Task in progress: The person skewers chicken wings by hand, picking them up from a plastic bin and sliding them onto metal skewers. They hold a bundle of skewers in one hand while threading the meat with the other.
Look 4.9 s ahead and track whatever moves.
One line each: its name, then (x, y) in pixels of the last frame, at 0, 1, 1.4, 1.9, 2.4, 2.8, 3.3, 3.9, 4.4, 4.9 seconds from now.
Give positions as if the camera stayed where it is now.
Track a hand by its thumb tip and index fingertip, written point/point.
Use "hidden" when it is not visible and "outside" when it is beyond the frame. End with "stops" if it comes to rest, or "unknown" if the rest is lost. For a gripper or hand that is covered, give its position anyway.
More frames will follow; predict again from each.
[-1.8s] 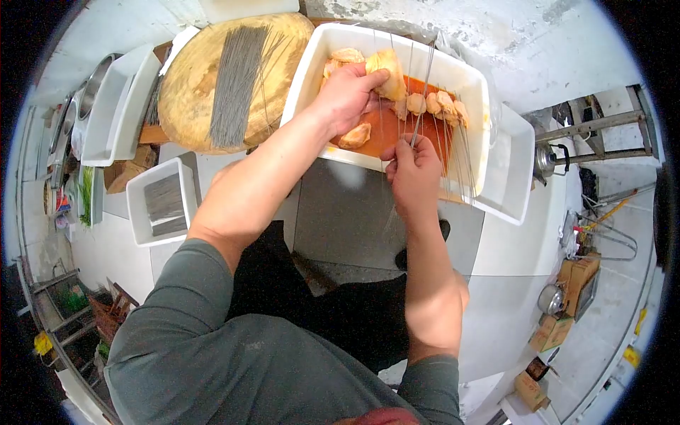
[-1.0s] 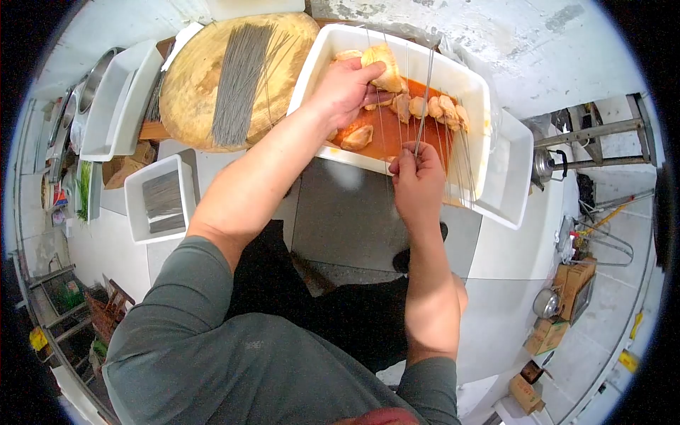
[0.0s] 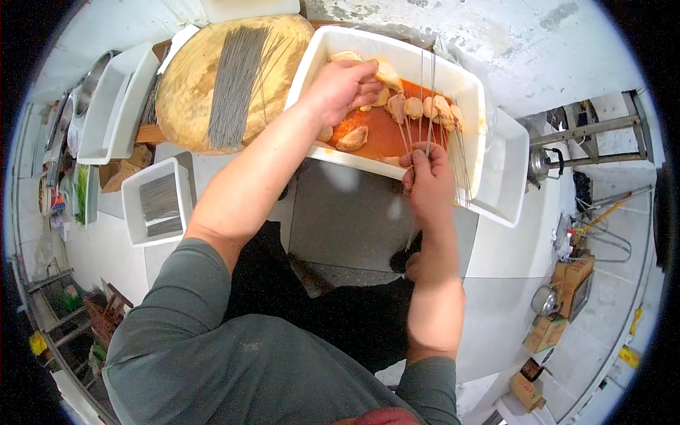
bundle of metal skewers: (428, 147) (448, 158) (460, 163) (502, 178) (513, 195) (518, 201) (503, 193) (421, 173) (412, 164) (413, 165)
marinated chicken wing: (438, 108) (426, 105) stops
marinated chicken wing: hidden hidden hidden hidden hidden hidden (374, 90) (364, 68) (359, 54) (363, 55)
left hand: (373, 63)/(378, 71) (374, 64)/(380, 76) (374, 65)/(380, 75) (378, 73)/(382, 80) (421, 113)/(399, 105) (402, 114)/(393, 97) (383, 101)/(374, 91) (360, 63)/(363, 67) (359, 52)/(360, 55) (364, 52)/(366, 53)
right hand: (418, 150)/(412, 149) (449, 144)/(442, 143) (460, 152)/(452, 151) (502, 171)/(494, 167) (510, 189)/(503, 185) (515, 194)/(507, 191) (500, 190)/(489, 190) (409, 179)/(404, 175) (401, 172)/(396, 168) (404, 173)/(398, 170)

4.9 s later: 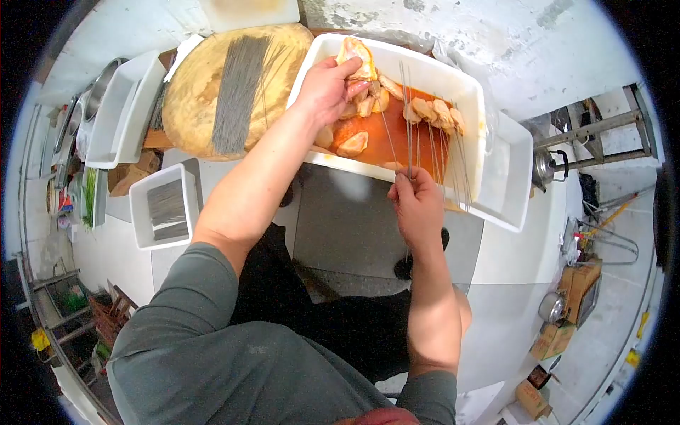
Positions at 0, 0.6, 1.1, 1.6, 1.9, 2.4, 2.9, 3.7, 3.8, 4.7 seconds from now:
bundle of metal skewers: (409, 168) (410, 163) (414, 156) (412, 147) (407, 153) (411, 146) (399, 153) (397, 154) stops
marinated chicken wing: (357, 61) (374, 73) (381, 83) (382, 83) (376, 76) (383, 82) (381, 86) (376, 78) stops
left hand: (358, 58)/(360, 59) (379, 76)/(382, 72) (386, 86)/(390, 86) (387, 86)/(391, 86) (378, 75)/(382, 76) (384, 86)/(390, 84) (383, 82)/(390, 86) (379, 73)/(385, 75) stops
right hand: (400, 176)/(395, 174) (400, 168)/(396, 172) (402, 162)/(396, 167) (401, 150)/(394, 152) (397, 159)/(390, 163) (401, 152)/(394, 152) (394, 159)/(389, 155) (398, 164)/(391, 167) stops

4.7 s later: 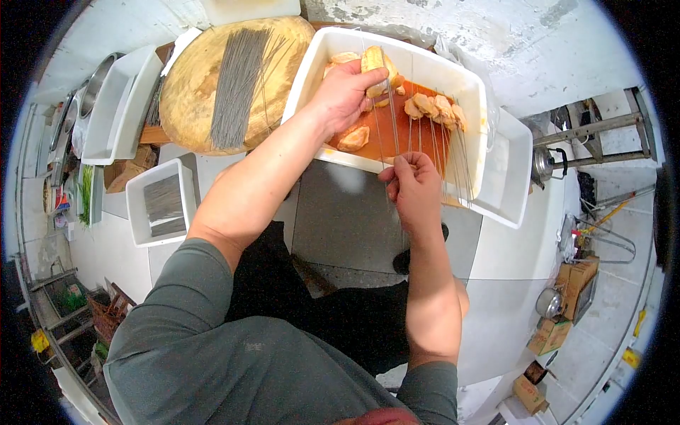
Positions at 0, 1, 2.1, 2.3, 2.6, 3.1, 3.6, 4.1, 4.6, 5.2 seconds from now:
bundle of metal skewers: (398, 154) (409, 165) (401, 163) (401, 157) (400, 153) (400, 137) (400, 145) (401, 150) (457, 146) (459, 150)
marinated chicken wing: (377, 70) (356, 56) (363, 58) (373, 65) (371, 63) (385, 75) (374, 68) (355, 58) (442, 103) (434, 106)
left hand: (385, 69)/(391, 68) (355, 48)/(361, 48) (365, 53)/(376, 55) (375, 63)/(385, 66) (372, 60)/(382, 61) (387, 77)/(394, 79) (371, 61)/(379, 63) (351, 47)/(363, 50) (360, 54)/(366, 59) (356, 51)/(365, 58)
right hand: (398, 156)/(395, 160) (403, 169)/(400, 166) (393, 170)/(392, 167) (395, 161)/(394, 162) (393, 158)/(391, 159) (393, 140)/(389, 143) (396, 148)/(392, 149) (393, 153)/(390, 151) (457, 144)/(451, 147) (460, 147)/(455, 149)

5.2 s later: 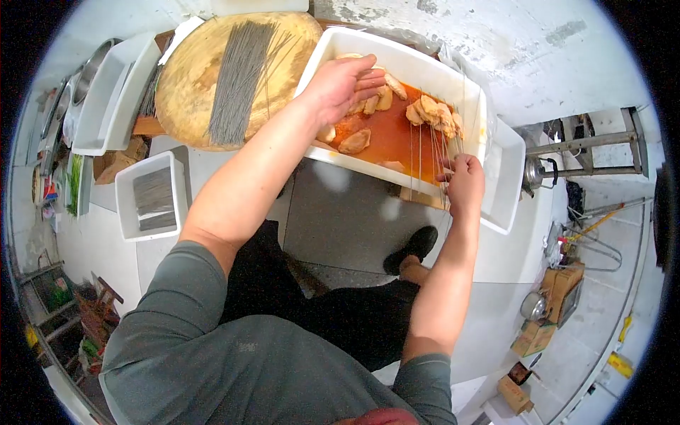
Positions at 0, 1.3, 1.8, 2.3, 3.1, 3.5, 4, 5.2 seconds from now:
bundle of metal skewers: (459, 159) hidden hidden hidden outside outside (488, 232) (509, 214)
left hand: (370, 56)/(377, 64) (381, 63)/(381, 76) (372, 63)/(378, 73) (365, 49)/(377, 58) (363, 48)/(372, 58) (361, 48)/(368, 54) (378, 82)/(369, 80) (359, 98)/(369, 89)
right hand: (461, 157)/(455, 158) (549, 375)/(538, 382) (540, 366)/(530, 375) outside unknown

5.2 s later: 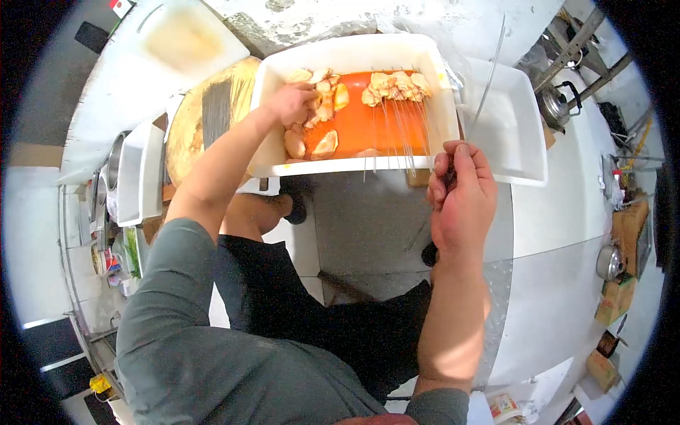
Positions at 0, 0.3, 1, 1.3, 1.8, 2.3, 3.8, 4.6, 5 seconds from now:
bundle of metal skewers: (465, 147) (460, 144) (449, 149) (406, 150) (352, 170) (339, 165) (344, 157) (338, 147) (328, 146)
marinated chicken wing: hidden hidden (301, 111) (289, 96) (292, 85) (276, 85) (290, 86) (306, 91) (311, 90)
left hand: (307, 107)/(315, 94) (299, 99)/(294, 98) (302, 106)/(301, 110) (284, 92)/(282, 86) (286, 89)/(290, 83) (265, 78)/(277, 75) (288, 80)/(296, 78) (303, 87)/(313, 83) (299, 87)/(307, 89)
right hand: (462, 146)/(449, 148) (457, 144)/(443, 144) (446, 146)/(436, 146) (402, 164)/(395, 153) (350, 178)/(352, 179) (337, 173)/(339, 172) (340, 162)/(339, 160) (333, 151)/(334, 150) (328, 150)/(329, 149)

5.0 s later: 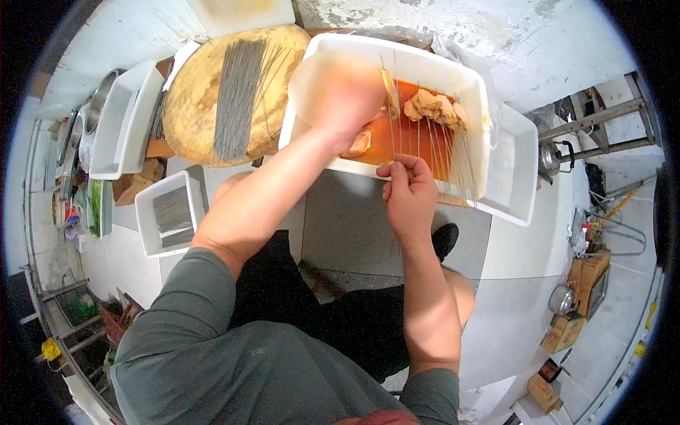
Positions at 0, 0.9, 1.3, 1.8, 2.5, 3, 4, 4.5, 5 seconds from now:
bundle of metal skewers: (395, 157) (398, 167) (392, 172) (393, 173) (390, 176) (386, 167) (386, 161) stops
marinated chicken wing: (382, 92) (362, 76) (346, 61) (356, 67) (360, 69) (363, 71) (359, 68) (366, 71) (369, 74)
left hand: (373, 85)/(379, 90) (355, 62)/(360, 66) (343, 53)/(347, 54) (346, 60)/(348, 61) (358, 60)/(365, 61) (361, 64)/(364, 63) (352, 56)/(359, 55) (362, 62)/(369, 59) (364, 64)/(372, 63)
right hand: (397, 163)/(393, 160) (399, 174)/(394, 173) (396, 186)/(393, 177) (395, 182)/(393, 174) (390, 181)/(383, 177) (387, 178)/(380, 175) (390, 178)/(385, 174) (388, 173)/(381, 172) (382, 169)/(375, 166)

